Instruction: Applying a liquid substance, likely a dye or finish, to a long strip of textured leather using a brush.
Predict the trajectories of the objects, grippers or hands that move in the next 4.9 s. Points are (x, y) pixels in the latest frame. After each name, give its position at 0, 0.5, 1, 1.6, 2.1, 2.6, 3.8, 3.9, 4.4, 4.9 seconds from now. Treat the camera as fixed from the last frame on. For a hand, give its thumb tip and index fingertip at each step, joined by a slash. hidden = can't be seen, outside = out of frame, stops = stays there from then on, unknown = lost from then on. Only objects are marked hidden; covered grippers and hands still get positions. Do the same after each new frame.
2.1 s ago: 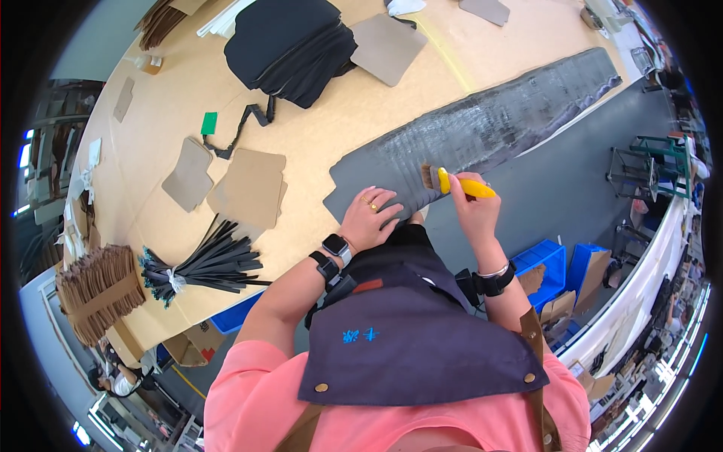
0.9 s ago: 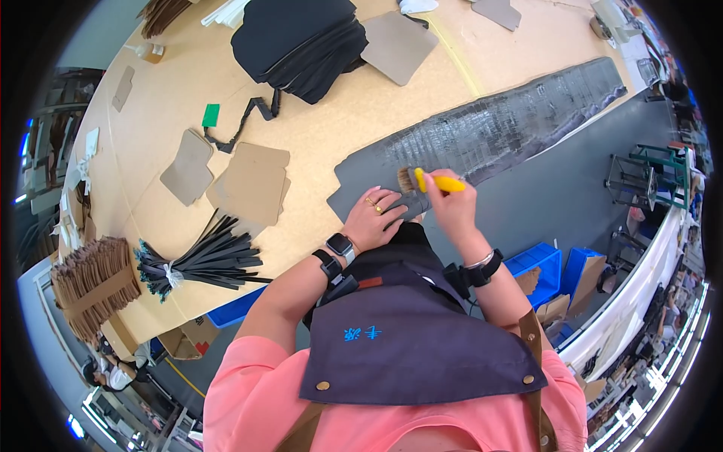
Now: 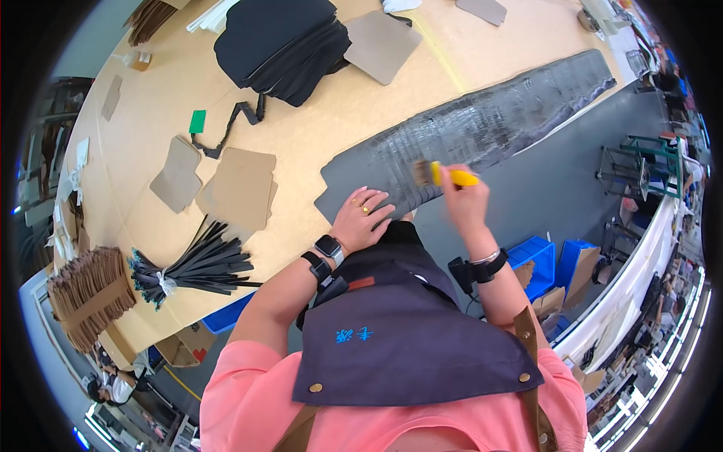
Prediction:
yellow-handled brush with brown bristles: (444, 175) (437, 206) (435, 212) (457, 204) (472, 211) (488, 200) (413, 178) (415, 177) (399, 170) (410, 200)
left hand: (386, 221)/(392, 210) (388, 222)/(393, 209) (388, 221)/(393, 209) (389, 222)/(394, 209) (387, 221)/(392, 209) (387, 221)/(392, 209) (365, 212)/(366, 204) stops
right hand: (441, 171)/(447, 174) (436, 201)/(441, 205) (440, 206)/(443, 210) (456, 200)/(459, 205) (468, 206)/(469, 211) (483, 194)/(485, 199) (408, 173)/(414, 177) (408, 172)/(415, 176) (396, 163)/(402, 167) (405, 195)/(413, 199)

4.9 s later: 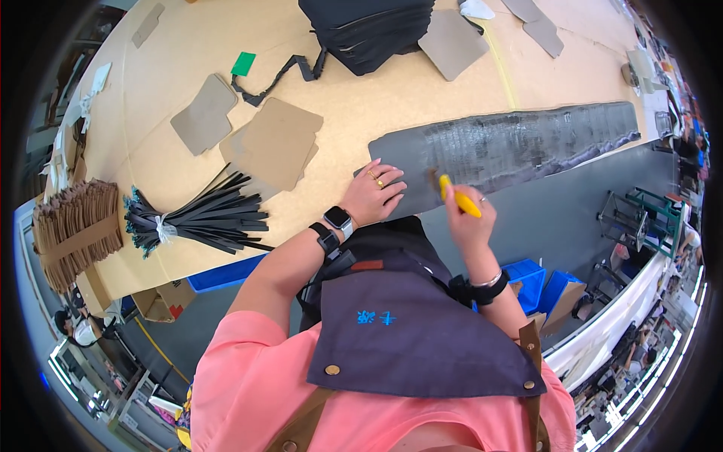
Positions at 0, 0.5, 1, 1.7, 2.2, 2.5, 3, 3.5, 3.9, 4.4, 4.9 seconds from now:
yellow-handled brush with brown bristles: (452, 193) (459, 213) (551, 252) (618, 295) (635, 268) (639, 270) (666, 188) (669, 118) (667, 104) (659, 89) (652, 85)
left hand: (399, 196)/(402, 188) (399, 196)/(402, 188) (392, 191)/(396, 181) (493, 185)/(496, 178) (617, 200)/(617, 197) (637, 192)/(637, 190) (639, 150)/(637, 147) (601, 60)/(588, 45) (633, 104)/(630, 109) (642, 126)/(639, 133) (636, 130)/(634, 134)
right hand: (448, 188)/(454, 193) (456, 210)/(461, 213) (537, 233)/(537, 237) (617, 294)/(610, 292) (627, 284)/(624, 276) (633, 286)/(632, 277) (662, 194)/(659, 193) (658, 111)/(655, 111) (650, 95)/(647, 96) (628, 67)/(624, 70) (621, 64)/(617, 68)

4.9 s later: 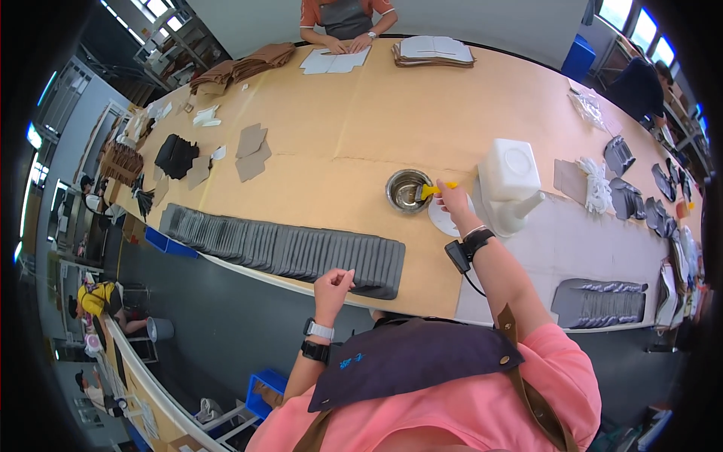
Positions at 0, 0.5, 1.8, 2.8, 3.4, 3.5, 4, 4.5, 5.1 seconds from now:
round white paper cover: (446, 215) (447, 209) (425, 175) (404, 197) stops
translucent funnel-shaped glue pot cap: (516, 211) (516, 211) (516, 211) (516, 211) (522, 209) (519, 209) (514, 211) (537, 206) (548, 202)
left hand: (352, 272)/(351, 279) (380, 247)/(377, 251) (425, 201)/(425, 185) (390, 202)/(378, 195) (452, 221)/(450, 201) (478, 237)/(482, 212) (488, 215)/(505, 178) (485, 211)/(503, 177) (507, 212)/(504, 202)
right hand: (437, 181)/(436, 191) (458, 225)/(470, 223) (453, 179)/(454, 181) (428, 187)/(430, 188) (518, 205)/(532, 198) (513, 202)/(524, 195) (506, 204)/(514, 199) (543, 202)/(546, 197) (568, 199)/(566, 194)

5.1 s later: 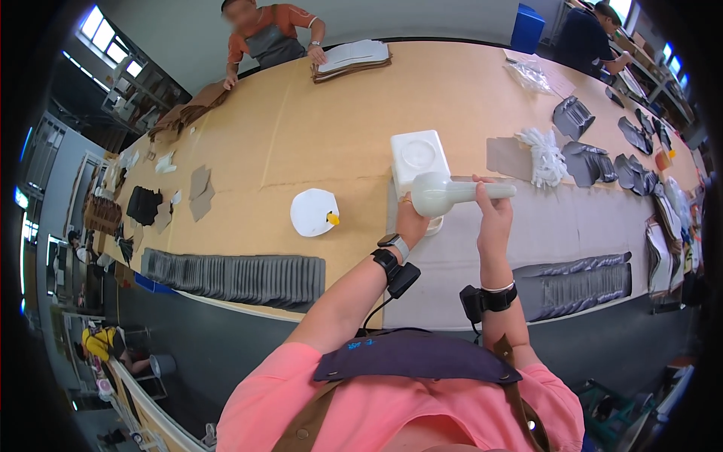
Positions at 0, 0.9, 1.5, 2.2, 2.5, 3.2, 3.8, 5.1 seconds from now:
translucent funnel-shaped glue pot cap: (450, 193) (482, 202) stops
yellow-handled brush with white glue-coated bristles: hidden (434, 226) (436, 234) (456, 216) (457, 232) (445, 242) (458, 225) (462, 228)
left hand: (433, 208)/(429, 198) (432, 230)/(432, 214) (406, 192)/(414, 171) (406, 191)/(416, 172) (405, 189)/(416, 171) (407, 190)/(417, 172) (409, 191)/(421, 172) (424, 180)/(424, 171)
right hand: (482, 184)/(484, 178) (428, 230)/(430, 213) (432, 236)/(432, 226) (454, 213)/(453, 214) (461, 226)/(458, 231) (441, 251)/(442, 241) (449, 225)/(453, 222) (466, 217)/(465, 222)

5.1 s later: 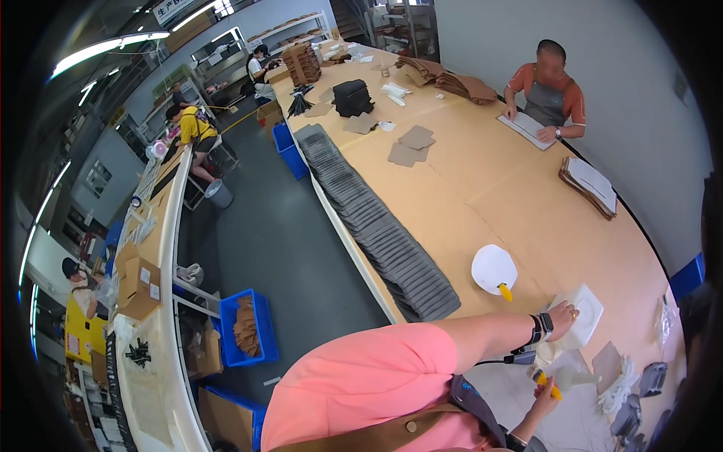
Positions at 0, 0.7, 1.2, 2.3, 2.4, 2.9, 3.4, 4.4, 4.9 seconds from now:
yellow-handled brush with white glue-coated bristles: (543, 381) (548, 380) (552, 367) (534, 371) (531, 375) (550, 399) (519, 386) (437, 360) (457, 322)
left hand: (563, 328)/(568, 322) (546, 330)/(562, 324) (545, 323)/(566, 316) (547, 324)/(563, 318) (546, 324)/(562, 318) (506, 315)/(524, 311) (407, 280)/(416, 280) (405, 311)/(417, 310) (402, 312)/(420, 309)
right hand: (554, 377)/(548, 379) (557, 381)/(552, 382) (554, 363)/(554, 360) (526, 376)/(533, 369) (525, 378)/(533, 372) (559, 404)/(551, 406) (528, 395)/(518, 394) (447, 371)/(441, 366) (465, 321)/(461, 325)

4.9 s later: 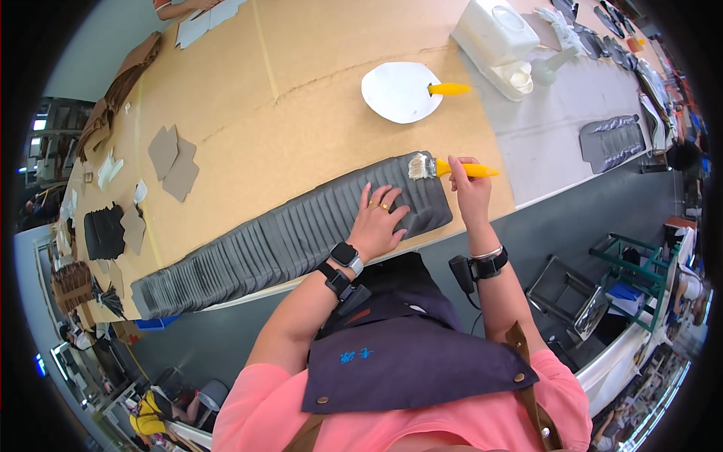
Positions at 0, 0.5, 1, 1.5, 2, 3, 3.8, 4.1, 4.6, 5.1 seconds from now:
yellow-handled brush with white glue-coated bristles: (447, 168) (425, 163) (438, 156) (428, 159) (457, 176) (452, 208) (475, 220) (441, 200) (488, 190) (493, 193)
right hand: (453, 158)/(451, 165) (425, 155)/(426, 160) (441, 148)/(444, 153) (432, 149)/(437, 153) (452, 171)/(457, 174) (453, 202)/(459, 206) (471, 214)/(473, 219) (450, 191)/(453, 194) (483, 184)/(486, 186) (496, 186)/(495, 190)

